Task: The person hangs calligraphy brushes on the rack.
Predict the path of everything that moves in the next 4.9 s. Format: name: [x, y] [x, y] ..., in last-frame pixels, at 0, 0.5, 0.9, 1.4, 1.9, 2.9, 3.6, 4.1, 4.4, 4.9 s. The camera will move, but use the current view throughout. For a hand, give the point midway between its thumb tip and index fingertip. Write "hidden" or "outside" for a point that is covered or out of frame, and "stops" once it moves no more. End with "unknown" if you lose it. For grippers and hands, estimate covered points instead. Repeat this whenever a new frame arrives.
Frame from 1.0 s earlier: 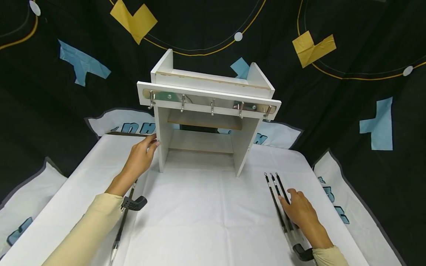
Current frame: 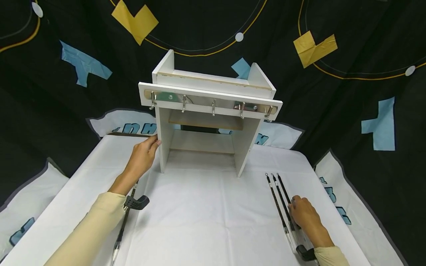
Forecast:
black calligraphy brush: [291, 206] [291, 206] [292, 206] [293, 206] [294, 194] [282, 174] [271, 170] [270, 171] [269, 170] [265, 168]
right hand: [286, 201] [285, 204] [285, 205] [286, 203] [287, 191] [277, 171] [265, 171] [264, 170] [263, 168] [259, 166]

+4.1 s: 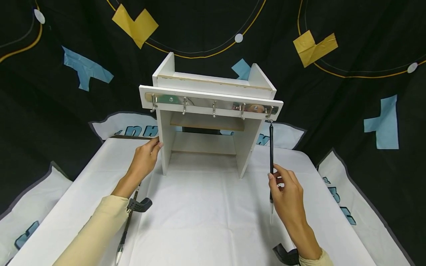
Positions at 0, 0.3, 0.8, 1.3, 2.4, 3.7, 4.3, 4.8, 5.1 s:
black calligraphy brush: [272, 171] [271, 171] [267, 169] [262, 160] [257, 152] stops
right hand: [265, 170] [264, 169] [261, 167] [256, 163] [247, 160] [281, 194] [280, 201] stops

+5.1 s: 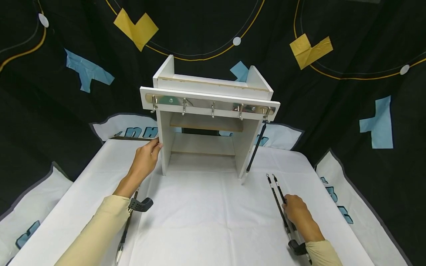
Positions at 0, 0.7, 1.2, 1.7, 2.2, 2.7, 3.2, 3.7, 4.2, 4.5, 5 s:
dark calligraphy brush with white band: [287, 207] [290, 204] [288, 193] [285, 181] [272, 171] [252, 166] [247, 165] [245, 165] [241, 164] [237, 159] [234, 152]
right hand: [279, 201] [282, 197] [280, 187] [279, 175] [266, 169] [246, 164] [240, 163] [238, 162] [235, 162] [230, 160] [226, 158]

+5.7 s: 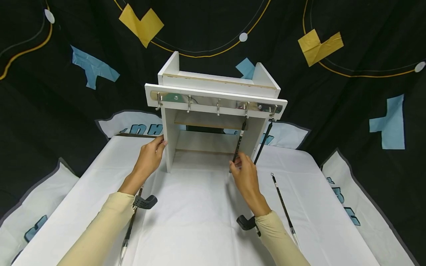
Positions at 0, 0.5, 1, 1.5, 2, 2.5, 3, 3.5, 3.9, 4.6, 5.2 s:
dark calligraphy brush with white band: [285, 208] [285, 208] [285, 208] [285, 208] [284, 208] [285, 208] [285, 208] [284, 205] [284, 196] [277, 184] [256, 174]
right hand: [227, 159] [233, 164] [270, 192] [277, 201] [276, 203] [277, 202] [279, 202] [278, 201] [277, 190] [270, 178] [249, 168]

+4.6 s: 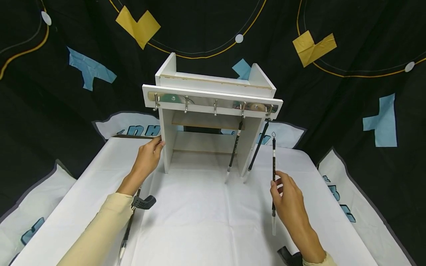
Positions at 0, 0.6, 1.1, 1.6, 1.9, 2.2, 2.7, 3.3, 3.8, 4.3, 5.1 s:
dark calligraphy brush with white band: [274, 183] [252, 172] [233, 161] [222, 161] [221, 162] [219, 162] [217, 160] [211, 153] [209, 149] stops
right hand: [267, 177] [246, 167] [226, 161] [216, 160] [214, 159] [213, 159] [211, 158] [205, 155] [201, 153] [201, 155] [266, 144]

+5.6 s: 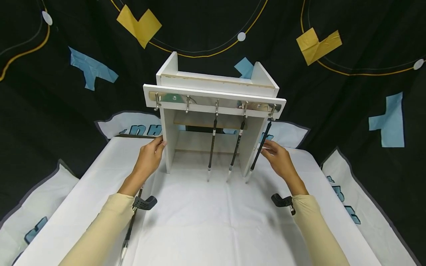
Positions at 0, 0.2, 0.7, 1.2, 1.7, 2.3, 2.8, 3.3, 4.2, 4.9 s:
dark brown calligraphy brush: [134, 215] [134, 215] [134, 215] [134, 215] [134, 215] [133, 217] [134, 216] [137, 207] [147, 185] [172, 158]
left hand: [161, 139] [161, 138] [161, 139] [149, 154] [136, 185] [136, 196] [136, 197] unknown
right hand: [257, 144] [251, 146] stops

